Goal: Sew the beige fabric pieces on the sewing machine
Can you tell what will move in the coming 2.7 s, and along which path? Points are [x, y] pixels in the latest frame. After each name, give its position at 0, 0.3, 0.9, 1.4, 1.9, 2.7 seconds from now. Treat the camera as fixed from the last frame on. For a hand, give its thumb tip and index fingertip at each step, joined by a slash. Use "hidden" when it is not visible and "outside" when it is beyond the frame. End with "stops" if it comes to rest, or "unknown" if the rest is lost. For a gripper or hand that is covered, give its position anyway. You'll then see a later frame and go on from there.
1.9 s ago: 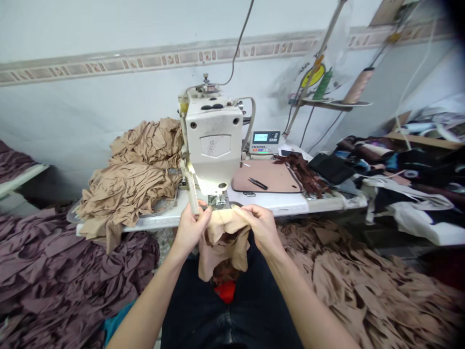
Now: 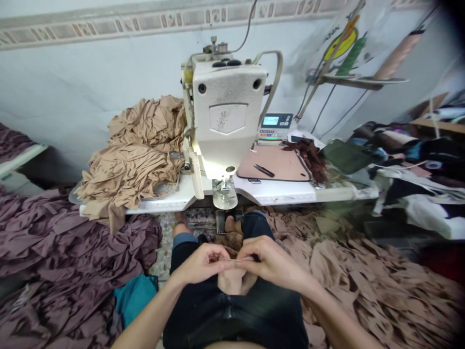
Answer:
beige fabric garment: [235, 277] [229, 256] [228, 235] [229, 235] [231, 234] [228, 218]
left hand: [234, 265]/[229, 268] [216, 241]/[221, 234] [214, 212]/[218, 218] [213, 213]/[216, 210] [215, 207]/[217, 213] [216, 188]/[212, 192]
right hand: [232, 263]/[240, 273] [232, 237]/[235, 247] [234, 208]/[235, 214] [233, 208]/[236, 217] [238, 204]/[239, 211] [243, 194]/[243, 202]

